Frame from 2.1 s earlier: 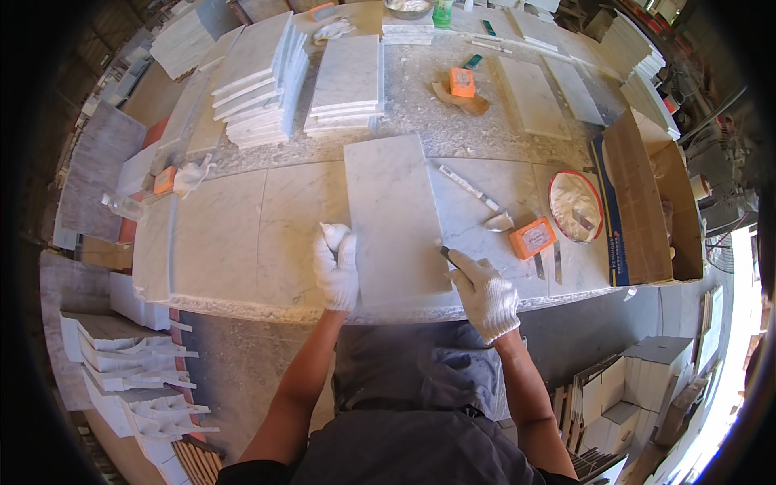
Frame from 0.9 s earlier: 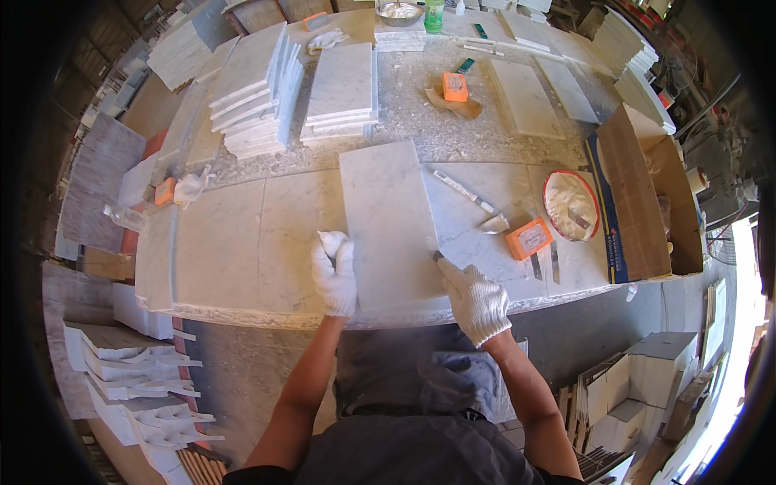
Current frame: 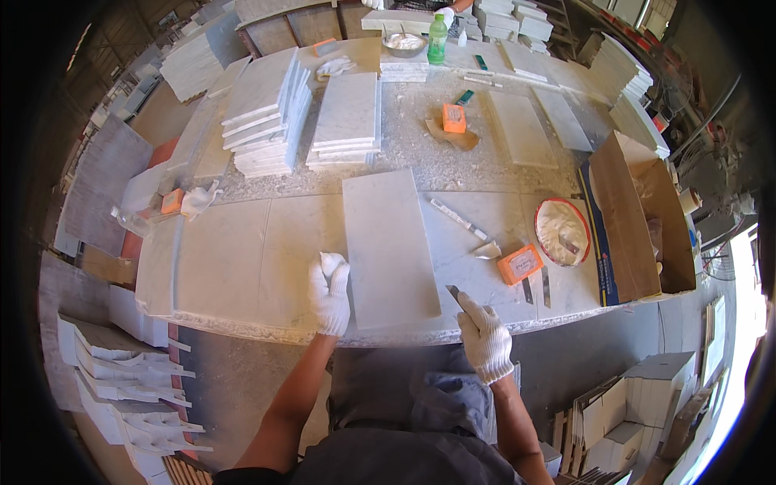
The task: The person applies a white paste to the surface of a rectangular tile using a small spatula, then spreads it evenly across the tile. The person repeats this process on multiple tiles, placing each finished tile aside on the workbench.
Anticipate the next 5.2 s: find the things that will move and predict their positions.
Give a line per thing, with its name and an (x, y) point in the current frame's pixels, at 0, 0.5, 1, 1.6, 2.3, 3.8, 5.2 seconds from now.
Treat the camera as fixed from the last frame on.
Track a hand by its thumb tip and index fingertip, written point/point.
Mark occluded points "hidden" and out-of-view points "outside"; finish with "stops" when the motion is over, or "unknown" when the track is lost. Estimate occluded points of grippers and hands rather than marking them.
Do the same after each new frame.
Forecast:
thin metal scraper blade: (455, 293) (466, 276) (461, 276) (460, 276) (460, 276) (471, 289) (471, 289)
small white glue bottle with red label: (330, 266) (373, 260) (384, 259) (387, 260) (390, 261) (305, 259) (307, 256)
left hand: (343, 266)/(336, 257) (379, 268)/(371, 245) (370, 264)/(390, 247) (375, 263)/(393, 248) (379, 264)/(395, 249) (318, 262)/(303, 251) (385, 300)/(379, 284)
right hand: (463, 317)/(460, 293) (464, 297)/(468, 278) (456, 299)/(465, 278) (455, 300)/(464, 280) (458, 299)/(465, 280) (462, 300)/(469, 280) (468, 298)/(474, 280)

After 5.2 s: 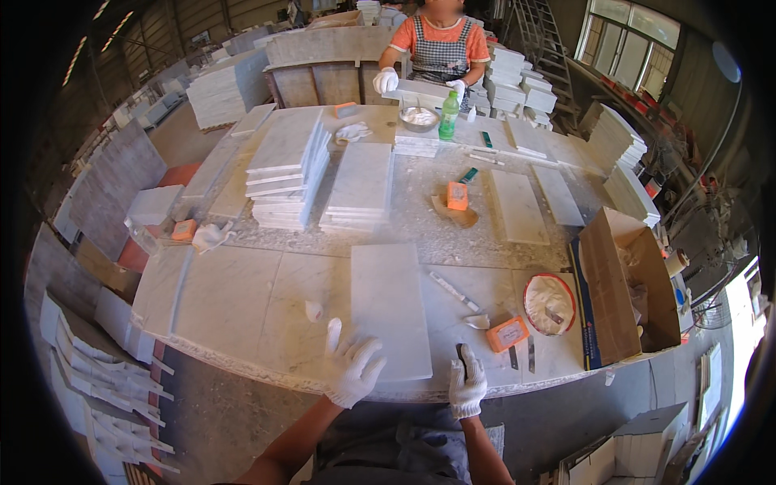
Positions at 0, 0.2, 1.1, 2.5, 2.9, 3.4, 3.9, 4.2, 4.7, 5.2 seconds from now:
thin metal scraper blade: (461, 354) (460, 354) (460, 353) (466, 347) (462, 331) (461, 332) (458, 329) (458, 330) (458, 331) (464, 332)
left hand: (381, 358)/(377, 344) (384, 359)/(380, 345) (383, 358)/(382, 347) (390, 359)/(385, 336) (407, 352)/(405, 312) (406, 355)/(405, 313) (414, 364)/(425, 334) (416, 357)/(424, 331) (420, 323)/(415, 297) (420, 353)/(425, 321)
right hand: (457, 362)/(464, 346) (458, 362)/(463, 346) (459, 362)/(465, 348) (466, 361)/(468, 347) (466, 346)/(468, 339) stops

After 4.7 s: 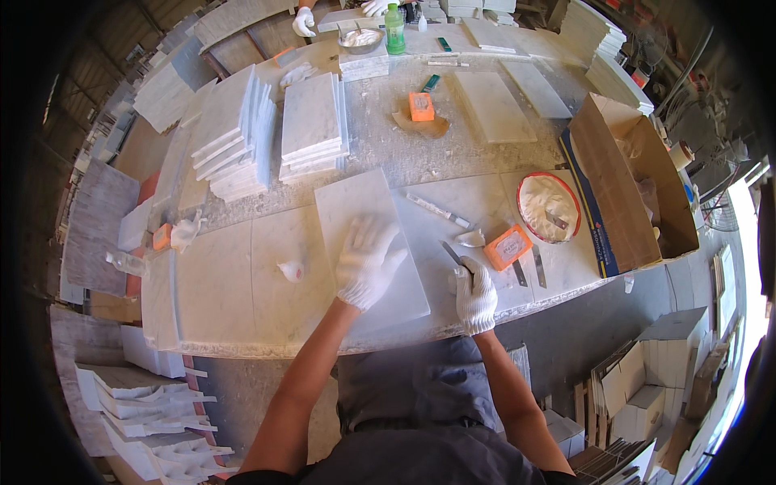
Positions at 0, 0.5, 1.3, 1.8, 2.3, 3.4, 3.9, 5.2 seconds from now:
thin metal scraper blade: (452, 253) (460, 254) (480, 244) (474, 250) (451, 236) hidden hidden (396, 253)
left hand: (407, 255)/(394, 228) (416, 287)/(414, 251) (438, 299)/(443, 258) (448, 398)/(472, 371) (442, 358)/(435, 350) (416, 309)/(416, 308) (410, 310)/(414, 309) (402, 326)/(394, 309)
right hand: (463, 270)/(466, 260) (466, 270)/(470, 260) (486, 262)/(486, 252) (478, 270)/(482, 256) (472, 258)/(472, 242) (431, 323)/(422, 312) (424, 326)/(424, 323) (421, 262)/(414, 248)

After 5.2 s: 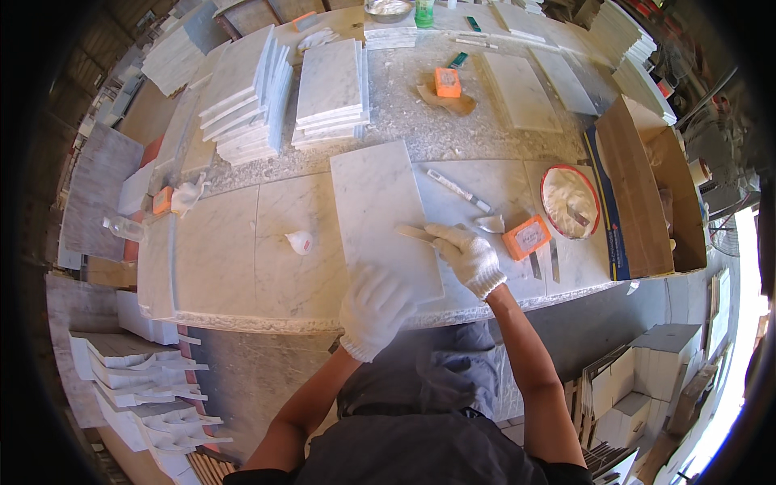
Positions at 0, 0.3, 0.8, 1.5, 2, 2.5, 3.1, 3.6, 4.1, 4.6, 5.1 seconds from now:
thin metal scraper blade: (412, 232) (411, 230) (411, 233) (423, 240) (460, 243) (495, 246) (523, 257) (534, 264) (507, 300) (503, 292) (489, 280)
left hand: (412, 308)/(406, 290) (412, 309)/(407, 290) (411, 309)/(406, 292) (421, 306)/(414, 284) (426, 300)/(420, 282) (430, 313)/(427, 278) (431, 264)/(423, 225) (469, 383)/(484, 360) (432, 327)/(435, 296) (445, 280)/(440, 247) (428, 350)/(431, 334)
right hand: (437, 243)/(431, 227) (435, 245)/(429, 229) (435, 249)/(427, 232) (448, 241)/(436, 229) (489, 232)/(481, 215) (505, 266)/(504, 249) (527, 281)/(530, 262) (533, 289)/(540, 268) (498, 324)/(491, 315) (495, 315)/(488, 308) (489, 298)/(483, 289)

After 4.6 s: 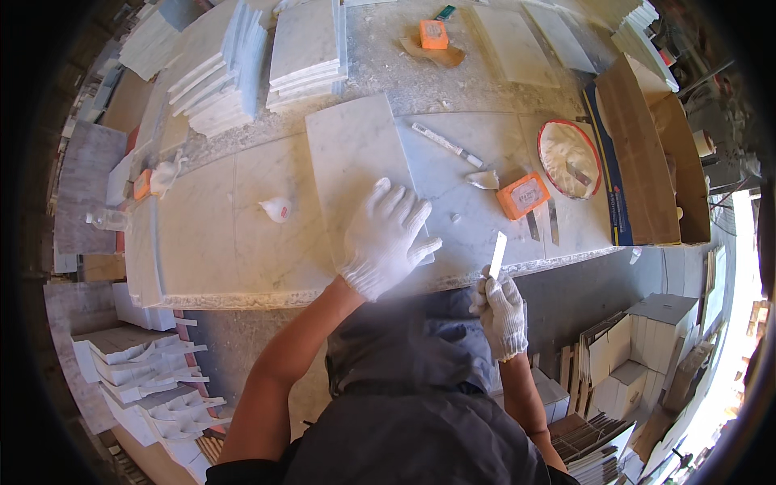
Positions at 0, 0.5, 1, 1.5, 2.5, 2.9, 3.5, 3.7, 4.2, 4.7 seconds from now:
thin metal scraper blade: (498, 255) (483, 242) (398, 200) (470, 233) (499, 266) (492, 257) (508, 260) (507, 258) (508, 243) (505, 241)
small white plastic scoop: (483, 179) (483, 179) (483, 179) (483, 179) (418, 191) (423, 199) (454, 174) (427, 156) stops
left hand: (435, 242)/(428, 206) (418, 319)/(421, 303) (400, 290)/(398, 276) (402, 277)/(403, 260) (395, 197)/(401, 186) (395, 199)/(402, 191) (430, 182)/(439, 168) (396, 160)/(387, 129) (423, 261)/(419, 214) (451, 353)/(464, 323)
right hand: (490, 280)/(483, 272) (483, 261)/(477, 251) (427, 210)/(421, 195) (490, 244)/(483, 228) (512, 286)/(510, 271) (506, 281)/(504, 264) (519, 284)/(516, 268) (516, 281)/(513, 263) (504, 268)/(497, 257) (505, 269)/(498, 253)

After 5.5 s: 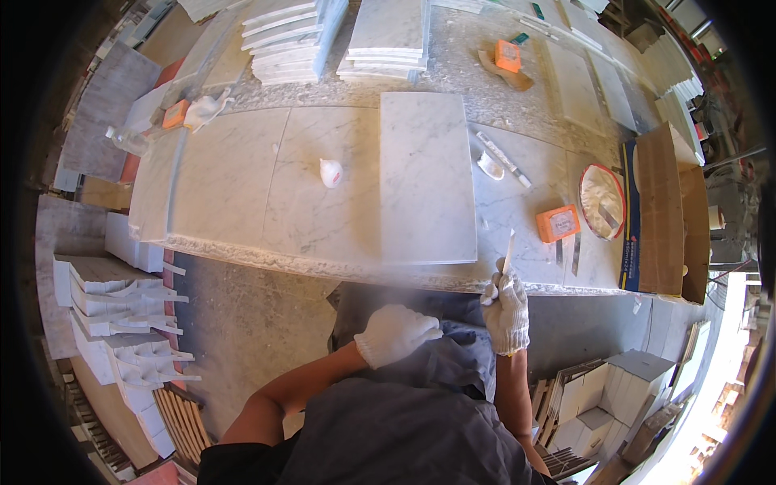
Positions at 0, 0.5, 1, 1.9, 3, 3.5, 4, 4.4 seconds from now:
thin metal scraper blade: (508, 252) (524, 255) (523, 245) (490, 239) (490, 244) (507, 216) (509, 228) hidden
left hand: (440, 335)/(430, 331) (439, 336)/(445, 319) (446, 300)/(456, 270) (471, 128)/(459, 94) (463, 100)/(444, 106) (462, 98)/(446, 111) (460, 97)/(441, 111) (453, 98)/(432, 109)
right hand: (498, 280)/(497, 268) (508, 277)/(506, 268) (514, 267)/(509, 261) (496, 254)/(499, 246) (495, 256)/(499, 248) (504, 240)/(522, 219) (507, 238)/(497, 230) (511, 243)/(499, 238)

